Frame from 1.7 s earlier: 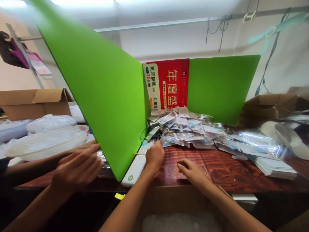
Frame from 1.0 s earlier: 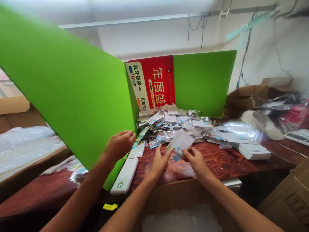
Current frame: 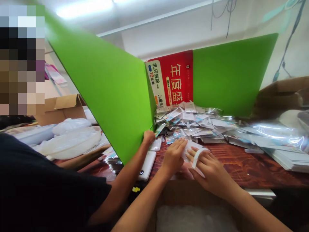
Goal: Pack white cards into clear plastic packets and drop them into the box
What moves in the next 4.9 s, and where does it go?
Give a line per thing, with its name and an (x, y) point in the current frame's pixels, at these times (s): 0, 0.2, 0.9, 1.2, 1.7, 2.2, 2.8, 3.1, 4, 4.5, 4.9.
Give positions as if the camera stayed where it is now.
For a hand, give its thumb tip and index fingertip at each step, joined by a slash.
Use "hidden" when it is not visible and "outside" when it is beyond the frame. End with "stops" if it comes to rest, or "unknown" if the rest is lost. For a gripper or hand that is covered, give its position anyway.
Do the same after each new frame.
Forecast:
white card in clear packet: (192, 151) (193, 154) (196, 160) (202, 163) (214, 163) (198, 162) (186, 149) (186, 150) (191, 173) (198, 175) (193, 176)
white adhesive backing strip: (196, 158) (198, 160) (202, 146) (209, 145) hidden hidden (233, 141) (194, 202) hidden hidden hidden
left hand: (178, 154)/(188, 142) (182, 154)/(190, 144) (201, 164)/(203, 163) (204, 152)/(207, 145) (211, 157)/(218, 146) (195, 160)/(202, 157) (174, 136)/(175, 134) (177, 137)/(175, 135) (187, 148)/(187, 141) (188, 148)/(188, 147) (180, 149)/(183, 149)
right hand: (193, 167)/(185, 155) (192, 169)/(183, 157) (200, 157)/(196, 155) (209, 153)/(208, 154) (218, 151)/(214, 145) (200, 152)/(198, 151) (232, 143)/(230, 145) (196, 191)/(198, 201) (201, 151)/(198, 148) (211, 154)/(208, 150) (211, 155)/(204, 153)

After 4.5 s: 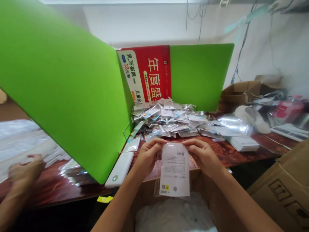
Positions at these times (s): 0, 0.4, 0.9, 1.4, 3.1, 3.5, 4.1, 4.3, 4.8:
white card in clear packet: (174, 170) (170, 172) (173, 166) (180, 155) hidden hidden hidden hidden hidden
white card in clear packet: hidden hidden hidden hidden hidden hidden (162, 131) (158, 139) (163, 146)
left hand: (164, 145)/(165, 144) (157, 147)/(160, 147) (161, 145)/(164, 148) (174, 145)/(170, 132) unknown
right hand: (185, 148)/(183, 145) (186, 149)/(180, 148) (186, 151)/(182, 145) (199, 144)/(193, 140) (170, 150)/(168, 146) (163, 140)/(161, 132) (172, 129)/(167, 122) (169, 141)/(161, 136) (174, 140)/(170, 141)

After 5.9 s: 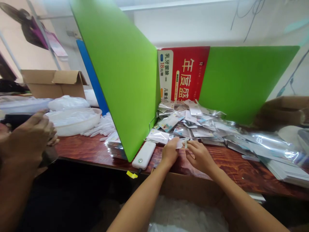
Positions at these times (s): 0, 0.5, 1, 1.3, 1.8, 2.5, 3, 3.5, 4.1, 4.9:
white card in clear packet: (180, 144) (184, 145) (189, 140) (187, 145) (196, 153) (190, 159) (194, 159) (195, 164) (196, 171) (183, 143)
white adhesive backing strip: hidden hidden hidden hidden hidden hidden hidden (185, 137) (196, 143) (182, 184)
left hand: (178, 145)/(180, 139) (178, 147)/(183, 138) (182, 146)/(186, 139) (188, 139)/(187, 137) (191, 137)/(189, 135) (186, 142)/(185, 140) (191, 143)/(190, 141) (189, 140)/(189, 135) (198, 149)/(204, 148) (175, 132)/(172, 128)
right hand: (188, 151)/(183, 148) (191, 152)/(181, 145) (188, 149)/(181, 146) (201, 138)/(201, 131) (200, 141)/(200, 145) (217, 150)/(216, 149) (221, 143)/(215, 142) (190, 138)/(186, 132) (200, 141)/(197, 145) (186, 184)/(186, 186)

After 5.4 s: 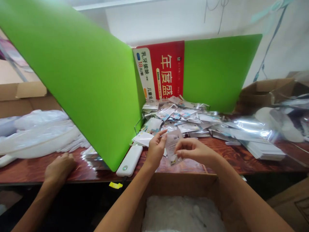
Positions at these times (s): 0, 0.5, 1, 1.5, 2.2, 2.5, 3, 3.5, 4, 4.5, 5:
white card in clear packet: (174, 146) (175, 146) (166, 146) (169, 148) (168, 145) (178, 152) (177, 158) (178, 160) (178, 158) (171, 149) (188, 170)
white adhesive backing strip: (177, 159) (178, 159) (178, 159) (179, 160) (170, 187) stops
left hand: (169, 134)/(168, 130) (168, 135)/(168, 132) (158, 134)/(159, 132) (162, 134)/(163, 133) (161, 136)/(162, 133) (173, 137)/(173, 134) (172, 138)/(172, 131) (168, 141)/(172, 141) (170, 142)/(172, 143) (173, 145)/(169, 134) (190, 171)/(181, 138)
right hand: (175, 154)/(176, 154) (172, 169)/(172, 172) (177, 162)/(182, 163) (186, 166)/(177, 170) (162, 162)/(174, 170) (185, 133)/(191, 137) (185, 138)/(184, 136) (189, 141)/(185, 140) (188, 146)/(183, 140) (182, 136)/(179, 131) (184, 148)/(191, 154)

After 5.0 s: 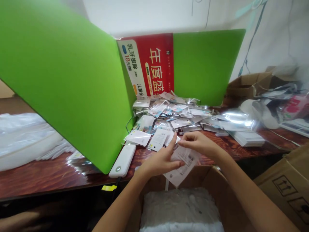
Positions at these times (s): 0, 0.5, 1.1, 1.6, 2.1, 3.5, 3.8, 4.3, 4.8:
white card in clear packet: (159, 140) (160, 138) (159, 139) (165, 135) (163, 137) (164, 147) (173, 148) (176, 154) (166, 150)
left hand: (184, 165)/(174, 134) (159, 142)/(159, 139) (160, 147)/(156, 137) (158, 137)/(162, 136) (173, 142)/(165, 127) (166, 148)/(168, 133) (178, 149)/(180, 135) (175, 145)/(180, 139) unknown
right hand: (177, 143)/(184, 148) outside/(274, 83) (169, 150)/(168, 152) (171, 136)/(171, 138) (166, 151)/(164, 142) (168, 152)/(161, 147) (176, 143)/(172, 144) (178, 139)/(174, 133) (172, 137)/(170, 137)

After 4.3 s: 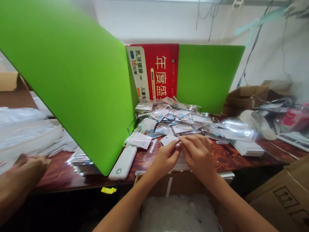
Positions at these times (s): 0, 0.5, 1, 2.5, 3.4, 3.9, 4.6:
white card in clear packet: (182, 159) (173, 153) (179, 154) (177, 158) (167, 167) (176, 159) (179, 152)
right hand: (183, 144)/(179, 138) (177, 142)/(175, 142) (189, 139)/(187, 140) (186, 139)/(184, 134) (188, 147)/(182, 145) (188, 147)/(188, 143) (198, 139)/(193, 136)

